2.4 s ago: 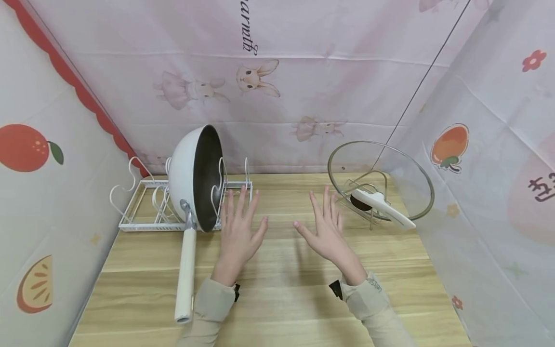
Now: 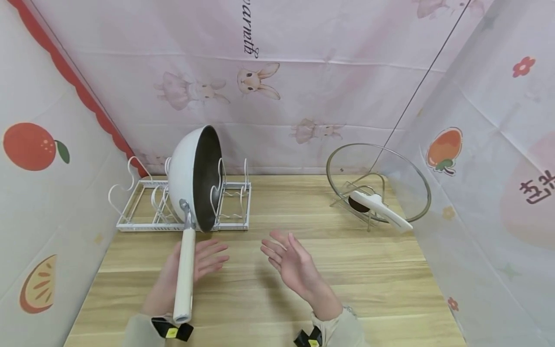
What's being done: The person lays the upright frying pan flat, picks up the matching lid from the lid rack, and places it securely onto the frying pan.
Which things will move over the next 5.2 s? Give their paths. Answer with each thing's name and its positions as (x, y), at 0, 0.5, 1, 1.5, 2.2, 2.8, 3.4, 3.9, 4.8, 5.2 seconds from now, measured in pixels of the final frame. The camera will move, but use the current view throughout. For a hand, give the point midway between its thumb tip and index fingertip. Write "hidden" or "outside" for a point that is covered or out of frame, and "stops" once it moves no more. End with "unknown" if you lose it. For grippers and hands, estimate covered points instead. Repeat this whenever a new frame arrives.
left hand: (201, 238) (188, 224) (189, 220) (190, 220) (195, 224) (196, 228) (196, 232) stops
right hand: (276, 233) (258, 241) (223, 254) (179, 265) (163, 279) (166, 282) (167, 285) stops

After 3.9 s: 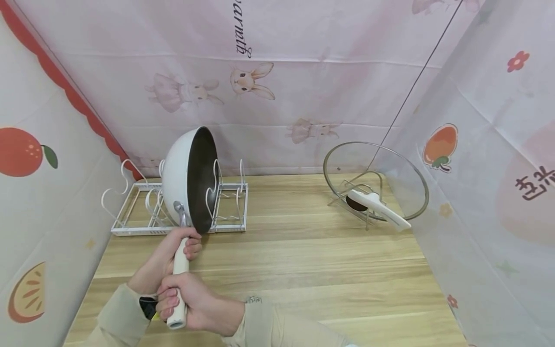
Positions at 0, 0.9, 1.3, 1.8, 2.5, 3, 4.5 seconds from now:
white frying pan with dark interior: (190, 182) (189, 180) (188, 178) (186, 175) (181, 167) (178, 161) (178, 138)
left hand: (191, 237) (189, 238) (189, 237) (189, 234) (185, 230) (183, 230) (184, 224)
right hand: (161, 290) (159, 293) (159, 294) (158, 295) (153, 298) (149, 301) (153, 311)

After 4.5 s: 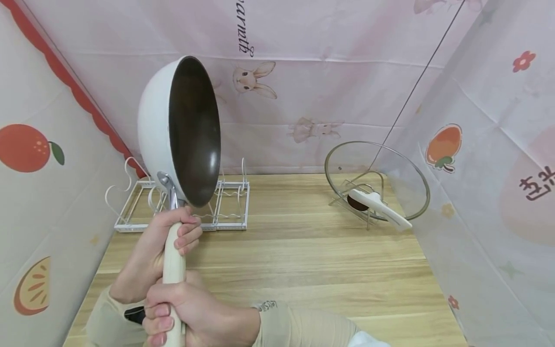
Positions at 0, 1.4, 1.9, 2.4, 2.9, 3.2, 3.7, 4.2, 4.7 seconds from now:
white frying pan with dark interior: (180, 136) (189, 134) (192, 136) (193, 140) (193, 140) (194, 138) (192, 140) (186, 139) (190, 141)
left hand: (185, 221) (196, 215) (194, 210) (197, 215) (200, 214) (199, 213) (201, 214) (200, 206) (198, 210)

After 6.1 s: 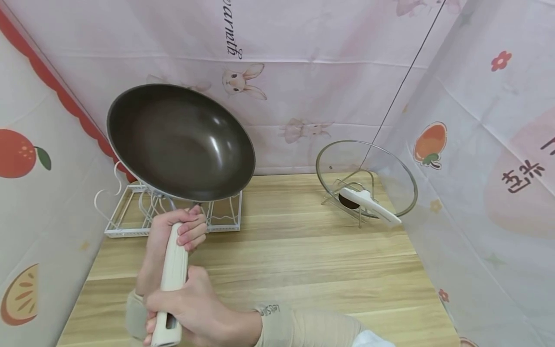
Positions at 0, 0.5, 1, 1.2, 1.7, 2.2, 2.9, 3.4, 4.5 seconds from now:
white frying pan with dark interior: (181, 145) (180, 147) (183, 149) (184, 150) (185, 152) (185, 151) (185, 152) (180, 153) (188, 154)
right hand: (144, 302) (146, 303) (146, 305) (145, 307) (161, 315) (172, 309) (207, 242) (241, 161) (255, 135)

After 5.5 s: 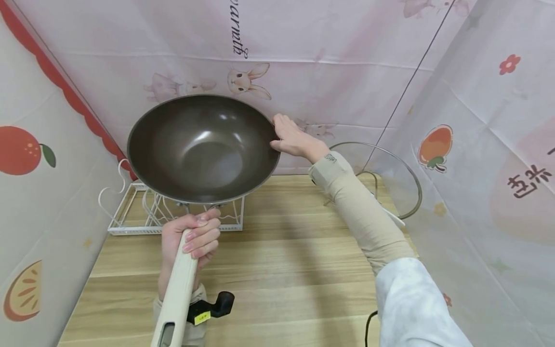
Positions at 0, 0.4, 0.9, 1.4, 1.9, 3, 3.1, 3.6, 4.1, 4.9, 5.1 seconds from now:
white frying pan with dark interior: (204, 151) (211, 150) (223, 148) (233, 149) (243, 149) (265, 152) (267, 153) (276, 161) (281, 173) (285, 189) (287, 193)
left hand: (200, 220) (200, 220) (207, 215) (217, 214) (212, 213) (216, 213) (217, 212) (221, 216) (224, 224) (229, 238) (231, 240)
right hand: (271, 137) (277, 137) (288, 139) (298, 142) (306, 145) (328, 160) (329, 162) (336, 178) (338, 191) (339, 212) (340, 215)

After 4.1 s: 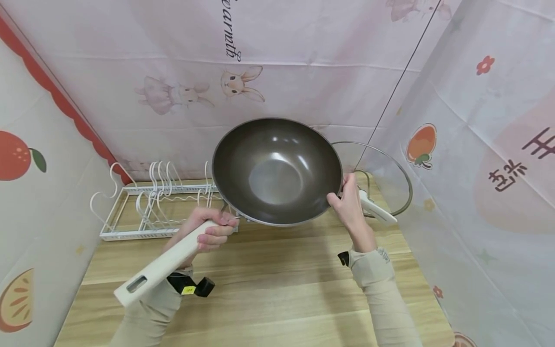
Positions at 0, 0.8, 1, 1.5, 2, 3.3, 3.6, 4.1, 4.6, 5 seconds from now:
white frying pan with dark interior: (277, 173) (281, 188) (283, 192) (285, 201) (287, 203) (286, 214) (286, 215) (285, 217) stops
left hand: (221, 224) (226, 238) (228, 240) (231, 247) (233, 249) (236, 254) stops
right hand: (331, 189) (333, 210) (334, 213) (336, 221) (336, 224) (330, 233) (330, 234) (327, 235) stops

